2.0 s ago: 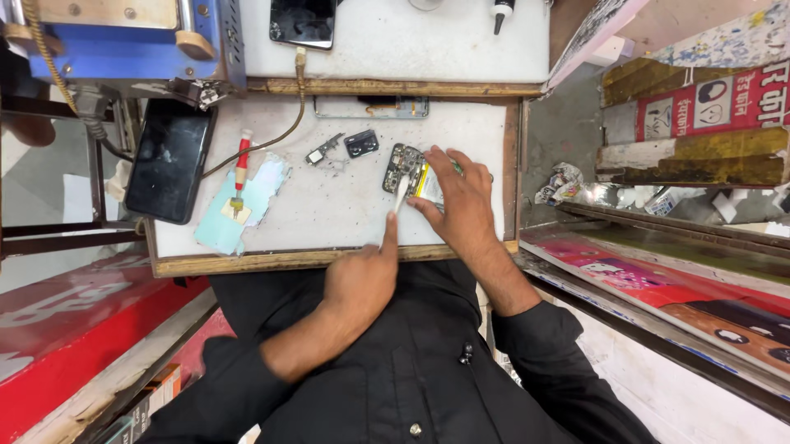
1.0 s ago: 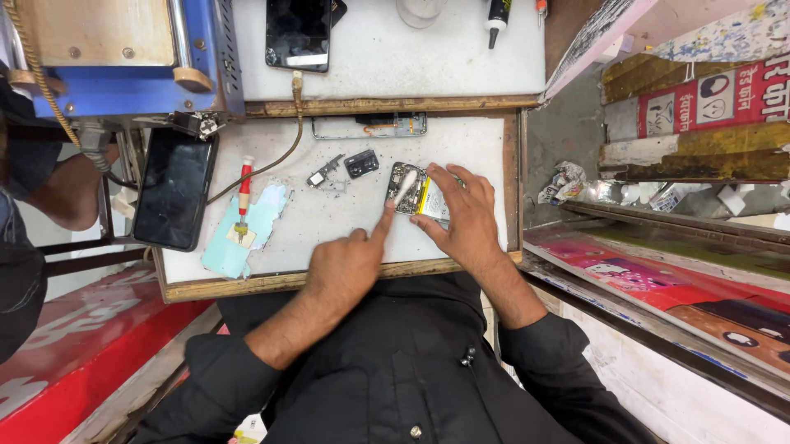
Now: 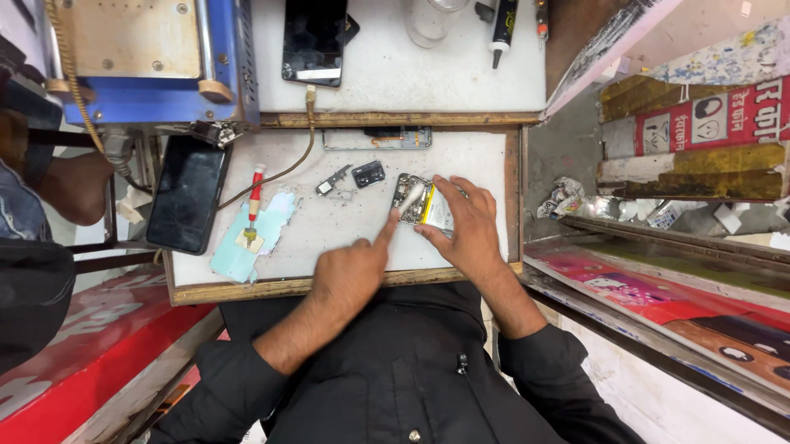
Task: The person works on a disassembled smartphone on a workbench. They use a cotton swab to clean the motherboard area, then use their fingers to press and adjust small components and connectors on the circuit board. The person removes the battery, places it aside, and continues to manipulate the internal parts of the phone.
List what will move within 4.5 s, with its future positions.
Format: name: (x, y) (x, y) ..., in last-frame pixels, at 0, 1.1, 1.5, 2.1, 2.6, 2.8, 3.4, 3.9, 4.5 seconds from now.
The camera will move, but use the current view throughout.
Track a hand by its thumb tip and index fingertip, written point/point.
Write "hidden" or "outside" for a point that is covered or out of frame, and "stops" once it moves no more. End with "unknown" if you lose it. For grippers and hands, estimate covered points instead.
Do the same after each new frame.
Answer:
white toothbrush: (395, 218) (400, 208) (359, 169) (428, 231) (491, 128) (481, 147) (394, 216) (385, 209) (368, 230)
opened smartphone with exposed board and battery: (436, 207) (438, 194) (438, 193) (449, 192) stops
left hand: (381, 251)/(391, 212) (380, 241)/(393, 202) (354, 214)/(346, 174) (384, 257)/(385, 225) (341, 239)/(344, 219) (338, 236)/(341, 215) (361, 257)/(366, 229) (367, 261)/(379, 215) (355, 265)/(356, 228)
right hand: (419, 230)/(438, 177) (422, 219)/(442, 165) (421, 218)/(440, 163) (472, 219)/(467, 206) (531, 172)/(534, 162) (529, 189)/(528, 179) (437, 236)/(433, 207) (441, 220)/(450, 177) (441, 221)/(450, 179)

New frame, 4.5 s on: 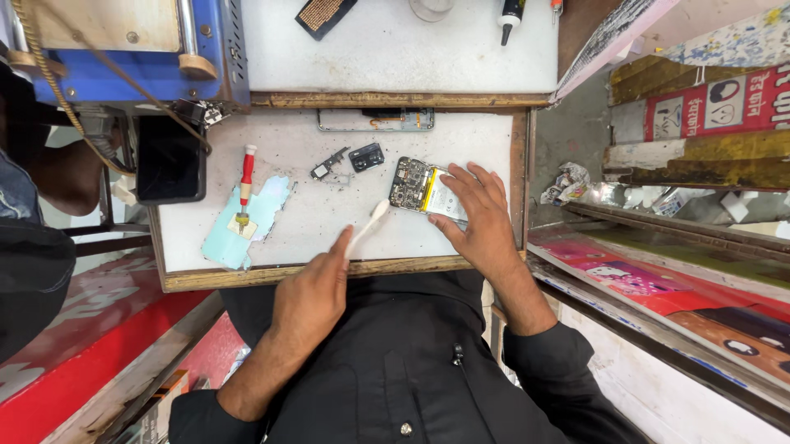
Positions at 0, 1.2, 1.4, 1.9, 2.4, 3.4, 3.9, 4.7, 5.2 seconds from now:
white toothbrush: (358, 237) (533, 47) (514, 81) stops
opened smartphone with exposed board and battery: (441, 192) (446, 191) (446, 191) (439, 192) (428, 209) (392, 277) (384, 278) (384, 283) (389, 288)
left hand: (346, 265)/(347, 228) (172, 226)/(134, 205) (157, 230)/(125, 212) (351, 218)/(346, 192) (397, 199)/(388, 157) (381, 269)/(359, 226) (376, 258)/(370, 225) (378, 252)/(386, 230) (385, 256)/(383, 234)
right hand: (433, 220)/(443, 178) (535, 96)/(573, 67) (517, 123)/(532, 93) (430, 221)/(433, 163) (438, 199)/(438, 179) (422, 245)/(423, 240) (412, 248)/(413, 245) (403, 256)/(406, 253) (409, 265)/(410, 261)

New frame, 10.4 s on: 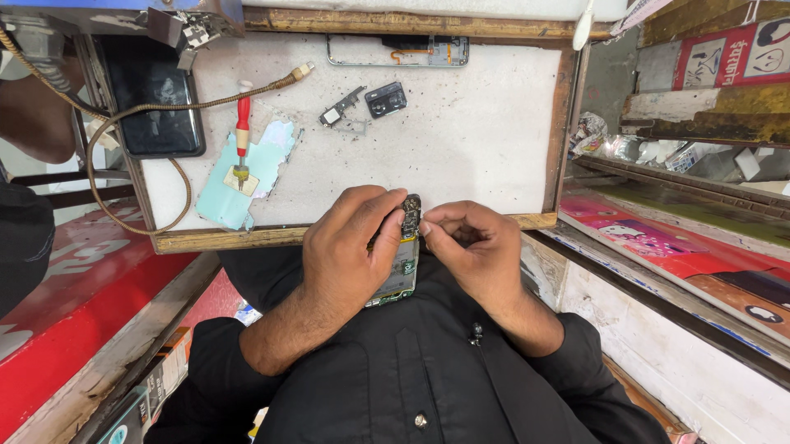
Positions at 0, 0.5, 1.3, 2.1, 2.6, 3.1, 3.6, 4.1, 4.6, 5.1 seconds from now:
opened smartphone with exposed board and battery: (402, 249) (403, 250) (405, 252) (396, 145) (381, 170) (379, 166) (379, 164) (375, 166) (370, 170) (368, 172)
left hand: (399, 215)/(399, 192) (402, 217)/(399, 194) (405, 216)/(405, 192) (390, 232)/(400, 218) (413, 230)/(426, 215) (407, 230)/(418, 214) (409, 232)/(415, 217) (398, 236)/(409, 218) stops
right hand: (428, 229)/(429, 216) (427, 226)/(427, 215) (434, 213)/(440, 189) (448, 199)/(443, 155) (443, 208)/(440, 142) (435, 219)/(436, 150) (433, 217)/(438, 150) (431, 219)/(434, 152) stops

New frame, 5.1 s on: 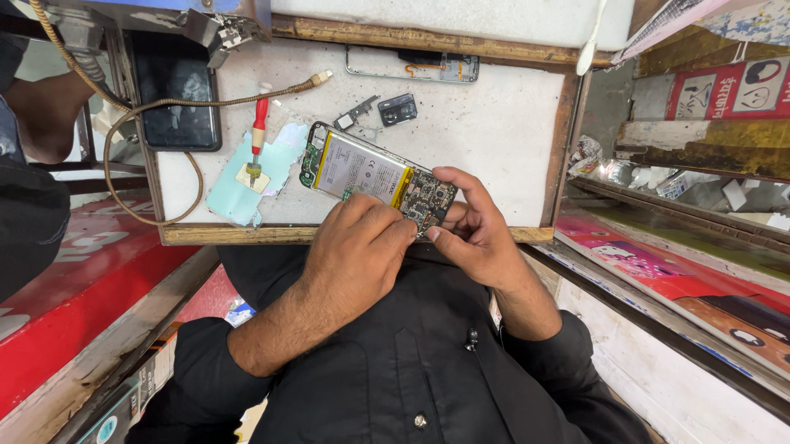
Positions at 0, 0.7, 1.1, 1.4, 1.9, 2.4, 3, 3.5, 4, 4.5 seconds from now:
opened smartphone with exposed board and battery: (377, 179) (375, 179) (373, 181) (374, 177) (379, 176) (380, 172) (379, 170) (387, 168) stops
left hand: (408, 242)/(411, 227) (394, 245)/(405, 229) (395, 244)/(406, 226) (398, 240)/(409, 221) (409, 240)/(411, 220) (412, 241)/(415, 221) (411, 240)/(412, 223) (406, 240)/(412, 229) (408, 235)/(404, 204) (406, 245)/(417, 233)
right hand: (431, 231)/(438, 168) (428, 238)/(438, 174) (425, 236)/(436, 177) (426, 232)/(438, 171) (428, 233)/(445, 177) (429, 233)/(447, 173) (428, 235)/(445, 174) (432, 236)/(454, 171) stops

